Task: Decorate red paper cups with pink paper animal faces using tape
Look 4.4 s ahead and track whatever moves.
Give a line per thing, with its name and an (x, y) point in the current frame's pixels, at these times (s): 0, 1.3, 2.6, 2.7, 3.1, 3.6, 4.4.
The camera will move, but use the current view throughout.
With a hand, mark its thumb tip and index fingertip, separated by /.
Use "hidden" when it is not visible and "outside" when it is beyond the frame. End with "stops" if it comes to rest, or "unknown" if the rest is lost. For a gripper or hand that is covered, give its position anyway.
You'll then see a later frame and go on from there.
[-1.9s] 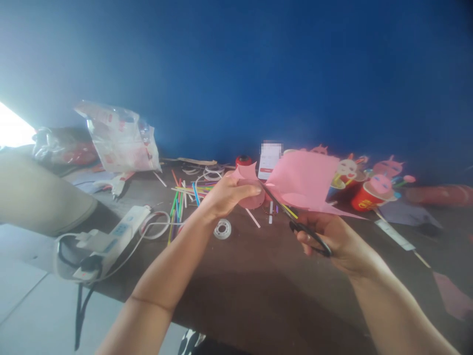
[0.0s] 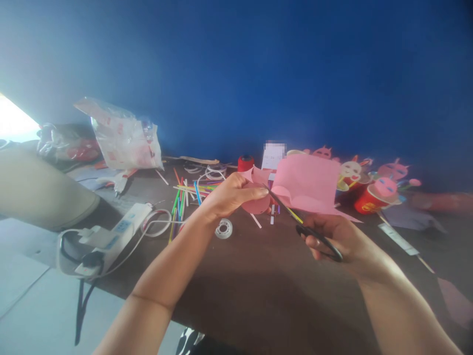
large pink paper sheet: (307, 183) (327, 201) (328, 194) (324, 193) (328, 192) (323, 200) (319, 197)
left hand: (272, 191)/(275, 191) (272, 201)/(278, 195) (272, 197)/(278, 194) (271, 198)/(278, 195) (273, 203)/(277, 200) (273, 204)/(278, 204) (268, 193)/(270, 200)

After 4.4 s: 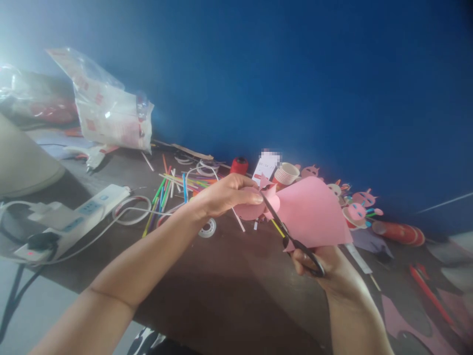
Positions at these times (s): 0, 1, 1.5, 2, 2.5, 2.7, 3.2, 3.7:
black-handled scissors: (289, 239) (287, 242) (287, 241) (288, 241) (288, 242) (289, 241) (389, 191) (307, 288)
large pink paper sheet: (312, 212) (245, 245) (246, 244) (250, 246) (255, 250) (252, 248) (262, 241) (267, 265)
small round pink paper cutout: (250, 204) (248, 213) (248, 214) (248, 214) (248, 215) (248, 215) (254, 193) (220, 260)
left hand: (265, 200)/(264, 207) (264, 210)/(266, 216) (262, 210)/(262, 216) (263, 211)/(264, 218) (264, 211)/(263, 219) (263, 211)/(263, 217) (265, 182)/(261, 189) (236, 254)/(231, 261)
right hand: (291, 251)/(289, 252) (286, 259)/(290, 255) (284, 258)/(290, 255) (291, 258)/(289, 256) (287, 257)/(291, 255) (290, 253)/(292, 252) (385, 202)/(358, 203) (297, 302)/(297, 289)

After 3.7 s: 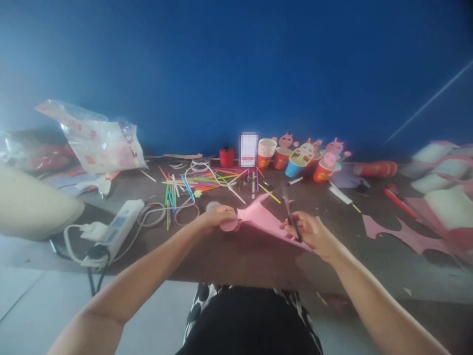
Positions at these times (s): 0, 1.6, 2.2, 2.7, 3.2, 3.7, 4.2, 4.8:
black-handled scissors: (291, 219) (231, 207) (225, 207) (245, 205) (272, 192) (269, 205) (267, 204) (265, 206)
large pink paper sheet: (266, 220) (250, 227) stops
small round pink paper cutout: (228, 223) (190, 224) hidden hidden (252, 203) (253, 201) (256, 203) (255, 205)
small clear tape roll: (213, 206) (196, 205) (223, 218) (220, 214) (217, 210) stops
left hand: (238, 215)/(237, 222) (193, 223)/(198, 226) (216, 231)/(218, 233) (219, 224)/(218, 229) (254, 197)/(255, 195) (251, 200)/(251, 192) (253, 200)/(252, 199) (255, 202)/(253, 201)
right hand: (285, 228)/(287, 224) (230, 212)/(234, 211) (226, 214)/(231, 212) (239, 202)/(244, 206) (270, 193)/(267, 200) (263, 204)/(265, 206) (269, 210)/(273, 203) (293, 194)/(292, 191)

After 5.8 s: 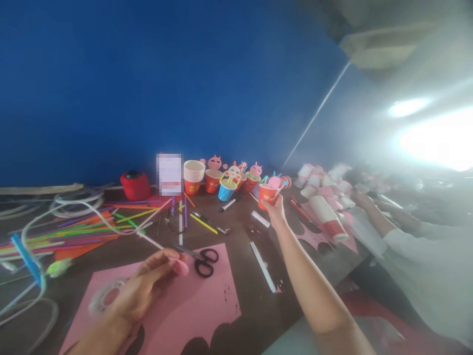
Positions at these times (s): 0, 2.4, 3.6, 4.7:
small round pink paper cutout: (180, 266) (179, 270) (186, 259) (182, 278)
red cup with pink animal face: (268, 196) hidden (251, 195) (251, 195)
left hand: (177, 262)/(176, 261) (177, 262)/(179, 266) (175, 256)/(177, 261) (177, 305)/(189, 286)

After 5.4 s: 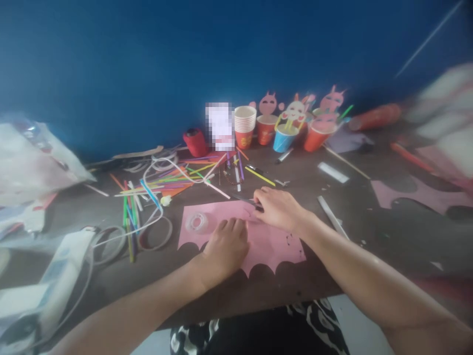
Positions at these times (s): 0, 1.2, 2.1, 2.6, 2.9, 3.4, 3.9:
black-handled scissors: (256, 205) (266, 196) stops
white marker pen: (333, 217) hidden (267, 211) (253, 224) (259, 204) (267, 195) (256, 196)
left hand: (246, 240)/(246, 226) (242, 229)/(244, 225) (246, 230)/(243, 210) (248, 231)/(246, 224) (243, 223)/(244, 221) (249, 239)/(247, 236) (242, 244)/(244, 243)
right hand: (258, 209)/(258, 204) (257, 189)/(253, 187) (278, 212)/(273, 210) (255, 226)/(253, 226) (272, 205)/(268, 208) (269, 189)/(272, 188) (250, 200)/(250, 198)

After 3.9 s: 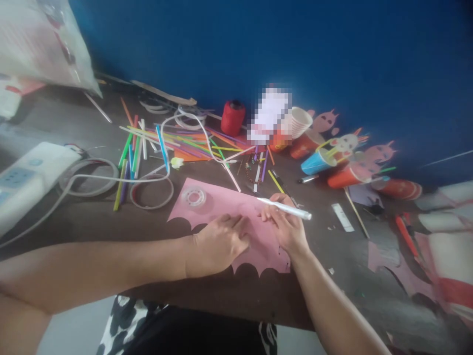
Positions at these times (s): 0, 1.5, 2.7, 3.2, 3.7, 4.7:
white marker pen: (285, 208) (279, 217) (274, 218) stops
right hand: (273, 208)/(273, 205) (264, 213)/(261, 218) (259, 215)/(257, 216) stops

